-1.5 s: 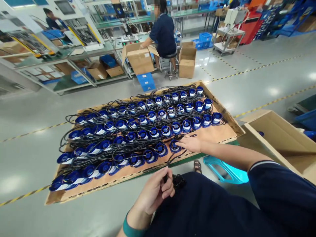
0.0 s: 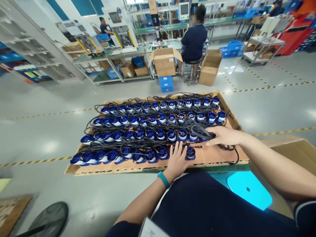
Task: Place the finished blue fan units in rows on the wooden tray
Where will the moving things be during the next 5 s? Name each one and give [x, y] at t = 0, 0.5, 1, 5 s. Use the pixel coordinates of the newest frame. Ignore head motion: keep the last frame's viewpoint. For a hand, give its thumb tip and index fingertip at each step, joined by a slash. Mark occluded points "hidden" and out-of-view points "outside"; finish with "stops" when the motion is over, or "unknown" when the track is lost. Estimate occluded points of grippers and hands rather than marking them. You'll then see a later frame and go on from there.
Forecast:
left hand: [192, 165]/[187, 148] [196, 164]/[187, 148] [188, 160]/[182, 147] [233, 215]/[230, 198]
right hand: [206, 145]/[203, 139] [174, 147]/[171, 138] [178, 144]/[178, 141] outside

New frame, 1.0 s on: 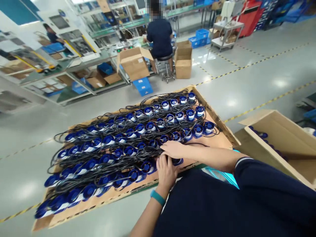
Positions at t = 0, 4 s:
left hand: [178, 164]/[169, 153] [230, 205]/[225, 188]
right hand: [163, 152]/[163, 148] outside

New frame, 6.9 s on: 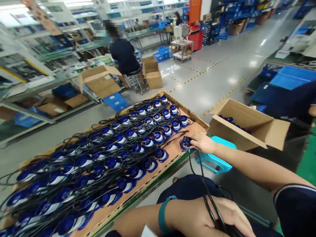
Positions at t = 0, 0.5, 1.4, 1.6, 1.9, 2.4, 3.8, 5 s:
blue fan units with black cords (second bunch): [186, 143] [168, 144] [178, 134] [177, 134] [176, 137] [177, 138] [180, 139] [179, 141]
right hand: [190, 148]/[192, 144] [176, 145]/[175, 145] [210, 128]/[209, 128] [205, 117]/[207, 117] [194, 115]/[193, 115] [164, 130]/[158, 128] [185, 133]/[185, 130] [183, 135]/[181, 136]

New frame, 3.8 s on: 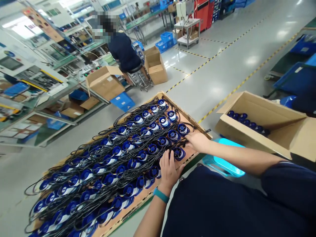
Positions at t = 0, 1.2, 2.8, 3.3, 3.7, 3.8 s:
left hand: [184, 163]/[173, 150] [181, 153]/[177, 145] unknown
right hand: [184, 145]/[185, 141] [184, 145]/[182, 145] outside outside outside outside

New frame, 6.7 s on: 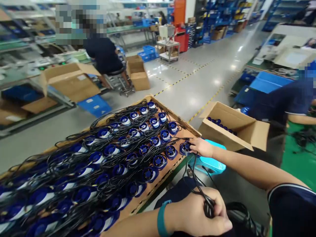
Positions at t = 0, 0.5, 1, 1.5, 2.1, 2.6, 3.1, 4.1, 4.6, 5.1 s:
blue fan units with black cords (third bunch): [186, 147] [180, 138] [181, 138] [182, 139] [179, 139] [187, 130] [183, 135] [183, 140] stops
left hand: outside/[216, 215] [205, 150]/[201, 159] [194, 149]/[196, 158] [188, 150]/[192, 159] [184, 149]/[188, 157] [169, 130]/[179, 137] [195, 153]/[186, 139] [188, 146]/[176, 138] [183, 146]/[177, 142] [172, 155]/[157, 146]
right hand: [189, 152]/[191, 150] [184, 144]/[183, 142] [183, 142]/[183, 142] [184, 142]/[184, 143] [182, 140]/[174, 138] [208, 154]/[199, 149] [178, 119]/[173, 115] [162, 150]/[156, 146] [160, 146]/[158, 146] [183, 130]/[179, 130]

